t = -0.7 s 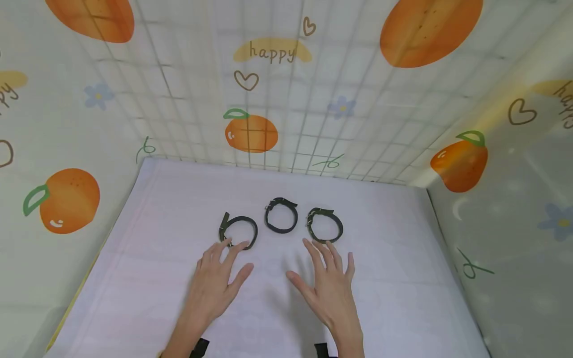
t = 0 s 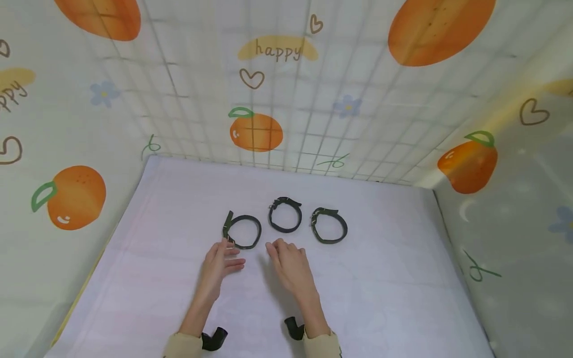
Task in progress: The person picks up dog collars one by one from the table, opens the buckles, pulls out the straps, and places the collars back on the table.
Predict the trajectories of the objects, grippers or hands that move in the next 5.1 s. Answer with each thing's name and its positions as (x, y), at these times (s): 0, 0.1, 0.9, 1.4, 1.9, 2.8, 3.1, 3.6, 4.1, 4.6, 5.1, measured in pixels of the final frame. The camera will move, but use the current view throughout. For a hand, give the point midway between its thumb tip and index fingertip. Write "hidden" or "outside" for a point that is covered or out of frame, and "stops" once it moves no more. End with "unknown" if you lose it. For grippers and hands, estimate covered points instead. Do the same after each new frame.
green dog collar: (243, 232) (243, 232) (246, 232) (253, 243) (266, 271) (277, 280) (277, 284) (279, 283) (278, 282) (278, 282) (281, 287)
left hand: (250, 239) (250, 239) (253, 241) (254, 237) (279, 262) (286, 268) (290, 274) (288, 272) (282, 269) (291, 273) (300, 285)
right hand: (288, 245) (286, 244) (278, 245) (285, 257) (286, 259) (292, 273) (292, 277) (293, 276) (295, 276) (302, 275) (303, 282)

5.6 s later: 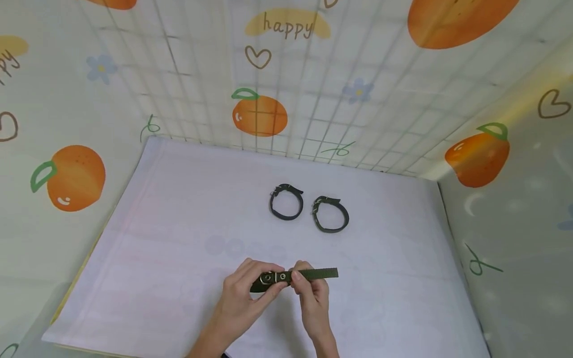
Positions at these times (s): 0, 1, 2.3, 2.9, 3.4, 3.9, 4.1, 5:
green dog collar: (282, 277) (284, 280) (290, 279) (290, 281) (288, 282) (289, 283) (287, 284) (285, 223)
left hand: (301, 273) (300, 275) (289, 279) (296, 280) (290, 278) (295, 278) (296, 279) (239, 204)
right hand: (310, 272) (298, 272) (315, 271) (317, 273) (324, 272) (317, 273) (315, 274) (377, 216)

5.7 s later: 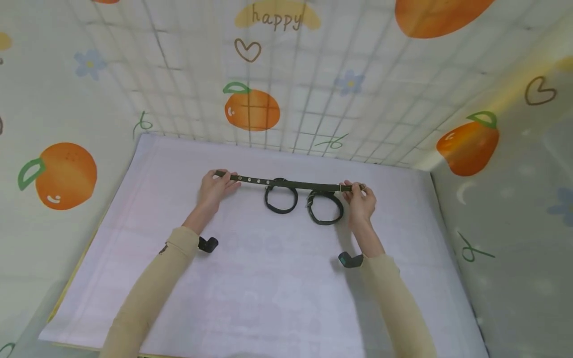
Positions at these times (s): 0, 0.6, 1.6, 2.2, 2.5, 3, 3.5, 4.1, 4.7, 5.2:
green dog collar: (288, 184) (294, 170) (296, 164) stops
black dog collar: (281, 197) (281, 197) (281, 197) (281, 197) (281, 197) (281, 197) (282, 196) (282, 195) (284, 204) (286, 232)
left hand: (250, 173) (258, 158) (259, 156) (256, 155) (259, 158) (280, 168) (291, 180) (290, 184) (291, 192) (294, 223)
right hand: (370, 182) (371, 171) (370, 169) (371, 169) (363, 168) (332, 171) (309, 184) (311, 187) (312, 199) (316, 228)

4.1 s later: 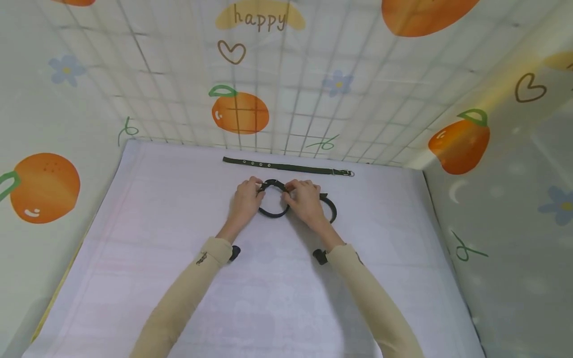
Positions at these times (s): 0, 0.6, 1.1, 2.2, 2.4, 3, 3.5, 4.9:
black dog collar: (274, 198) (275, 209) (278, 238) (277, 270) (282, 276) (281, 282) stops
left hand: (282, 187) (282, 196) (285, 228) (287, 262) (290, 267) (290, 274) (289, 271) (294, 273)
right hand: (303, 189) (304, 202) (308, 232) (304, 266) (297, 267) (296, 277) (297, 275) (303, 274)

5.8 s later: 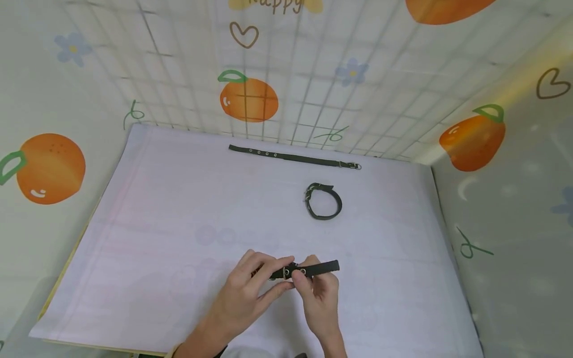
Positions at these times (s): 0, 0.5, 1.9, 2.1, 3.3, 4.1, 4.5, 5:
black dog collar: (292, 271) (292, 274) (290, 273) (290, 273) (288, 276) (292, 277) (290, 282) (293, 283)
left hand: (311, 271) (311, 274) (306, 267) (305, 268) (302, 265) (291, 273) (295, 279) (294, 282)
right hand: (310, 268) (313, 267) (304, 266) (304, 268) (301, 275) (324, 273) (321, 279) unknown

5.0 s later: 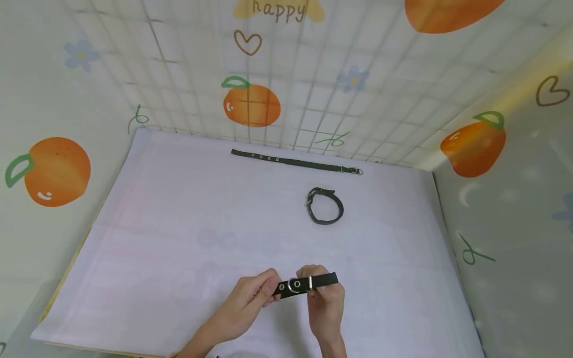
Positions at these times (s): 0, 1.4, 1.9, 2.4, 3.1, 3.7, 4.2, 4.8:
black dog collar: (295, 286) (290, 292) (293, 290) (286, 287) (286, 229) (290, 192) (295, 177) (295, 176)
left hand: (295, 285) (299, 292) (276, 262) (249, 221) (233, 207) (250, 182) (260, 165) (260, 165)

